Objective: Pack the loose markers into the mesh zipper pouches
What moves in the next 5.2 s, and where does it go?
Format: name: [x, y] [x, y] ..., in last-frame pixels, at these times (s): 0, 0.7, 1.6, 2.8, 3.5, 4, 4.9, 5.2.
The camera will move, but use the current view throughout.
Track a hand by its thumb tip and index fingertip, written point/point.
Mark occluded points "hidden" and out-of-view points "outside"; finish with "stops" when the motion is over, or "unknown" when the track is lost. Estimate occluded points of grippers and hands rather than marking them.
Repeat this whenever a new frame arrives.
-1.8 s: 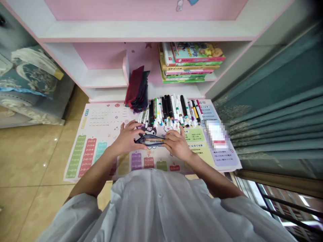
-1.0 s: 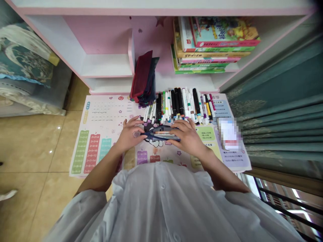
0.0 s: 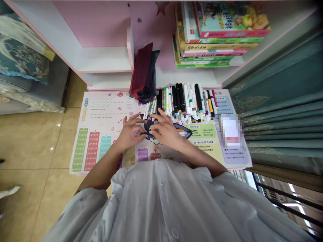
right hand: [151, 131]/[152, 135] [153, 131]/[154, 135] [156, 132]/[157, 135] [158, 132]/[160, 136] [160, 131]/[162, 136] [161, 132]/[162, 136] [165, 131]/[167, 136] [166, 131]/[168, 136]

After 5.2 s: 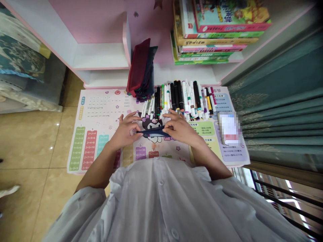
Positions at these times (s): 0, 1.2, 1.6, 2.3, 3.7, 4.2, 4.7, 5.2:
right hand: [164, 129]/[165, 134] [168, 129]/[171, 134] [170, 129]/[172, 134] [171, 129]/[174, 134] [177, 128]/[179, 133] [180, 128]/[181, 133] [182, 128]/[184, 133] [183, 129]/[185, 134]

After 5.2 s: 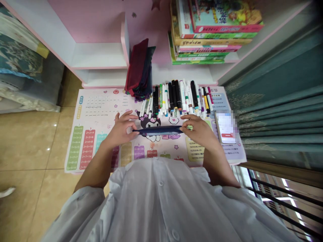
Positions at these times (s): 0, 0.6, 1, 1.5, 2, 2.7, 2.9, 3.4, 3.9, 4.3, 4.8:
navy mesh zipper pouch with markers: [159, 130] [160, 131] [160, 130] [160, 130] [160, 130] [123, 130] [88, 116] [102, 86] [119, 84] [121, 89] [123, 86]
left hand: [139, 133]/[134, 133] [139, 133]/[134, 133] [138, 132]/[133, 132] [138, 133]/[133, 132] [140, 136]/[138, 131] [97, 126]/[102, 122] [72, 123]/[74, 123] [98, 92]/[99, 93] [121, 92]/[120, 94] [120, 100]/[117, 99] [114, 85]/[116, 91]
right hand: [181, 127]/[183, 132] [184, 127]/[186, 131] [187, 126]/[189, 130] [189, 126]/[191, 131] [189, 128]/[190, 132] [171, 134]/[173, 138] [158, 138]/[160, 141] [145, 137]/[145, 139] [148, 135]/[147, 136] stops

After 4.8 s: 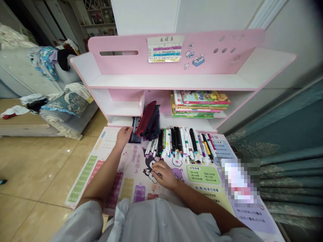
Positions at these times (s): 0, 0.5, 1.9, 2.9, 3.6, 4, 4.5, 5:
red mesh zipper pouch: [146, 118] [147, 119] [167, 170] stops
left hand: [132, 127]/[132, 130] [141, 126]/[138, 129] [151, 172]/[145, 164] [151, 173]/[144, 173] stops
right hand: [152, 171]/[152, 173] [153, 171]/[153, 172] [165, 173]/[164, 175] [146, 172]/[150, 171] [154, 168]/[154, 172] [155, 169]/[156, 173] stops

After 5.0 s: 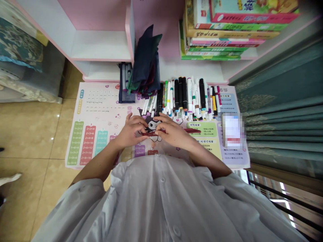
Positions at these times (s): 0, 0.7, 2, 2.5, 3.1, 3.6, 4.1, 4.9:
right hand: [156, 131]/[157, 136] [160, 131]/[161, 136] [166, 131]/[167, 136] [168, 131]/[170, 136] [171, 131]/[173, 136] [175, 131]/[176, 136] [177, 131]/[178, 136] [181, 131]/[182, 136]

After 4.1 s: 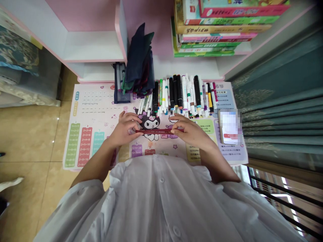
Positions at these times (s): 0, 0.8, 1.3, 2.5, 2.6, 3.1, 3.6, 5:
right hand: [172, 129]/[174, 134] [176, 129]/[178, 134] [178, 129]/[180, 134] [183, 130]/[185, 134] [183, 130]/[185, 134] [187, 129]/[189, 133] [190, 129]/[192, 133] [196, 128]/[197, 132]

